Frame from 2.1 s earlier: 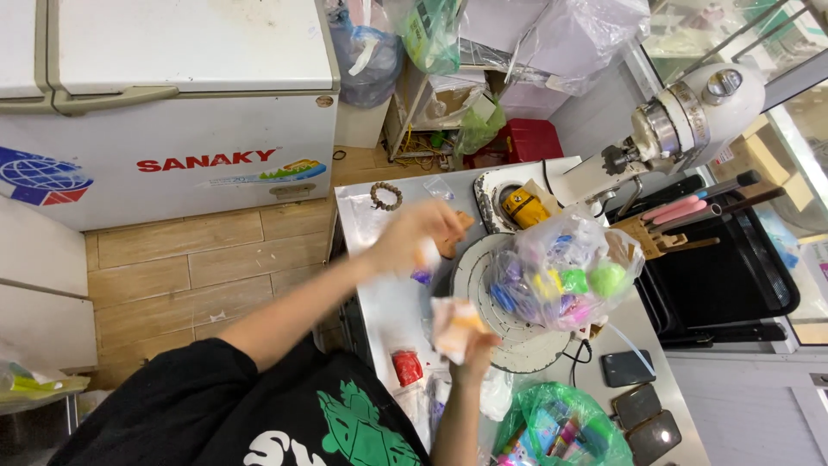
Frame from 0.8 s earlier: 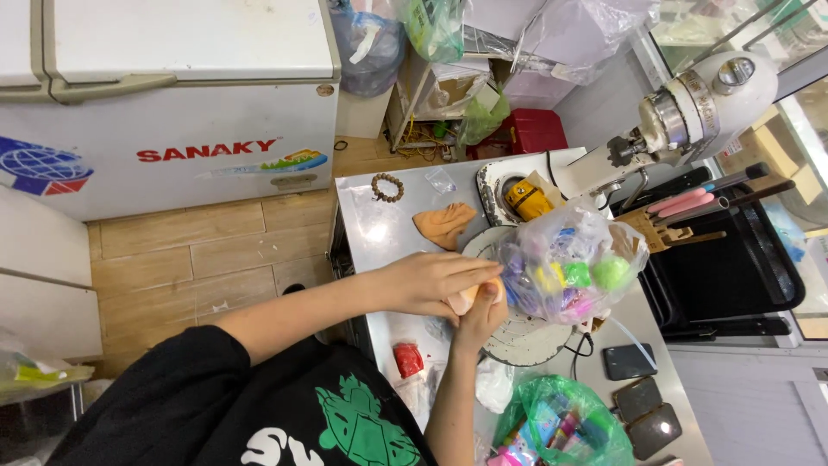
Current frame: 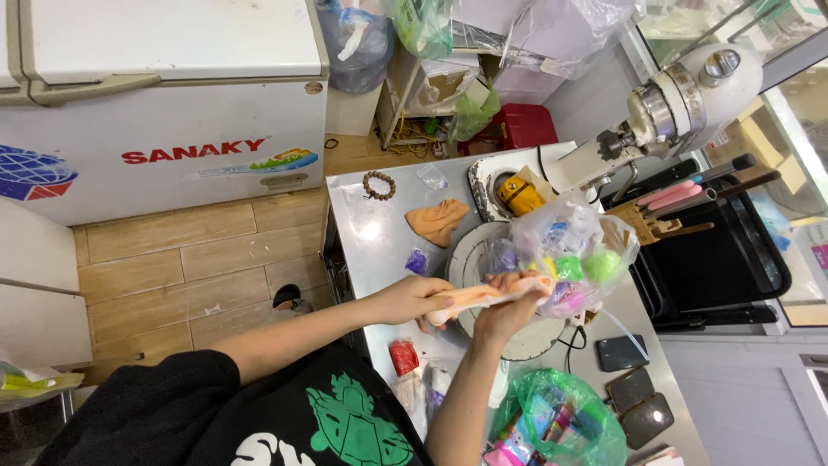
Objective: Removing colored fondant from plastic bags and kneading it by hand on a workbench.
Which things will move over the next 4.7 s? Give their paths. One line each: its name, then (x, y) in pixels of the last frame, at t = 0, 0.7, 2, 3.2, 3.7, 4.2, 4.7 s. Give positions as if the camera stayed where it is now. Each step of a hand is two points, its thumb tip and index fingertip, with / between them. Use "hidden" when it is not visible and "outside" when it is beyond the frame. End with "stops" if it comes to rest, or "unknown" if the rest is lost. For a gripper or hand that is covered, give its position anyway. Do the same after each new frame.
peach and white fondant lump: (481, 296) (495, 287) (450, 265) (459, 282) (470, 285) (476, 308) (440, 303)
left hand: (452, 298)/(458, 304) (481, 294)/(482, 295) (451, 270)/(465, 252) (461, 267)/(468, 273) (436, 296)/(460, 270) (448, 279)/(449, 279) (444, 287)/(441, 274)
right hand: (543, 298)/(521, 278) (531, 283)/(508, 272) (467, 296)/(484, 229) (449, 291)/(485, 246) (530, 267)/(519, 257) (469, 320)/(452, 305) (445, 293)/(440, 275)

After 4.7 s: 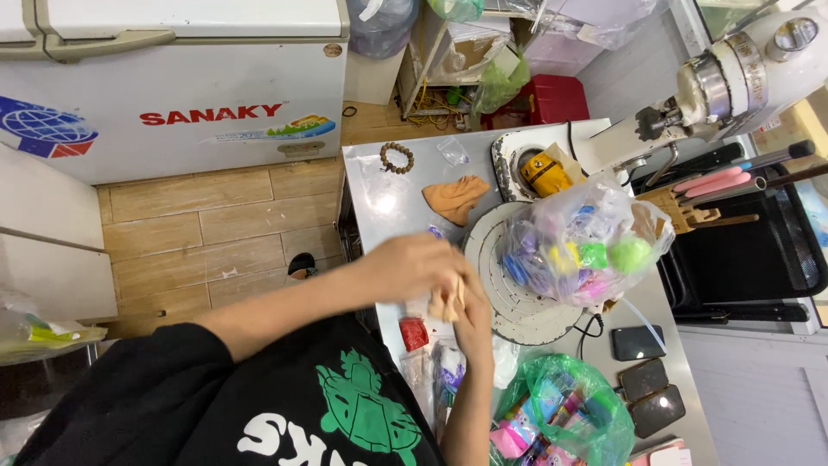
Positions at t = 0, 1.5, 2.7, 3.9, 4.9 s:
peach and white fondant lump: (446, 299) (484, 296) (415, 238) (435, 330) (446, 334)
left hand: (451, 283)/(449, 270) (434, 297)/(440, 283) (384, 174)/(390, 182) (421, 321)/(409, 323) (436, 322)/(447, 320)
right hand: (451, 288)/(446, 269) (586, 309)/(557, 291) (469, 300)/(462, 299) (475, 302)/(481, 278) (538, 314)/(498, 323)

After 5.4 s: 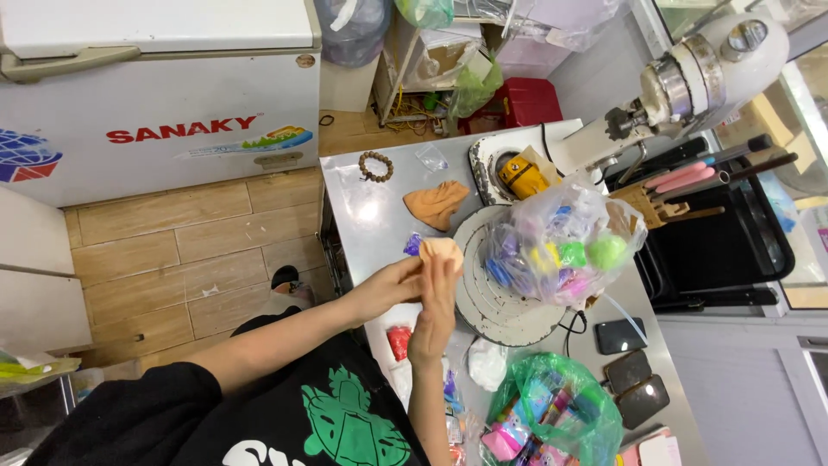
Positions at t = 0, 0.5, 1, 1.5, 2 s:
peach and white fondant lump: (441, 254) (427, 298) (439, 297) (421, 278) (425, 282)
left hand: (428, 280)/(441, 264) (441, 277)/(441, 229) (427, 324)/(470, 283) (436, 259)/(427, 244) (414, 263)/(423, 255)
right hand: (424, 311)/(426, 266) (397, 324)/(428, 274) (443, 295)/(435, 290) (421, 297)/(415, 304) (522, 298)/(502, 263)

